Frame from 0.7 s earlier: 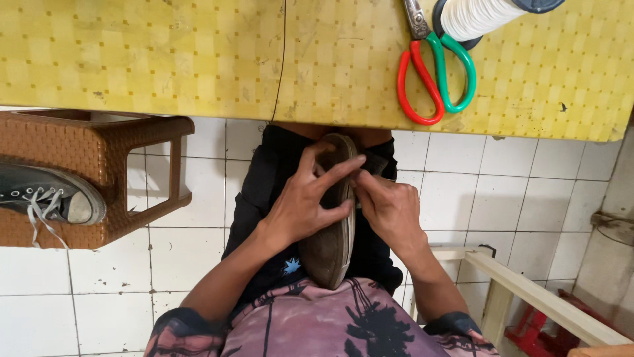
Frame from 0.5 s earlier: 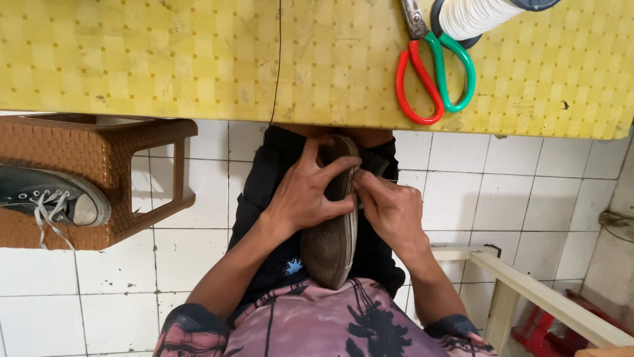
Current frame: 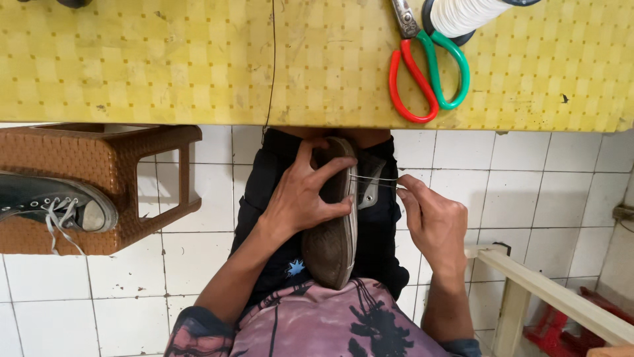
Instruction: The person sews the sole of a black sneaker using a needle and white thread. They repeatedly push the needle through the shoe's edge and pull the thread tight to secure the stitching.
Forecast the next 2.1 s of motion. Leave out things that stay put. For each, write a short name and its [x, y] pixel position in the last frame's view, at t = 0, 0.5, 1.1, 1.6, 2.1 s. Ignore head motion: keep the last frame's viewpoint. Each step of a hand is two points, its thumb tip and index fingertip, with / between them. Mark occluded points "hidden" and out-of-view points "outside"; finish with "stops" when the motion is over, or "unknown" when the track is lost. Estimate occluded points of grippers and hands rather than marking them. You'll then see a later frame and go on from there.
white sewing thread with needle: [381, 181] [343, 174] [363, 175] [360, 187] [405, 191]
left hand: [351, 200]/[354, 161] [332, 183]/[341, 176] [325, 183]/[343, 168] stops
right hand: [406, 189]/[400, 183] [371, 185]/[369, 192] [366, 188]/[363, 185] [364, 197]/[364, 205] [458, 223]/[467, 208]

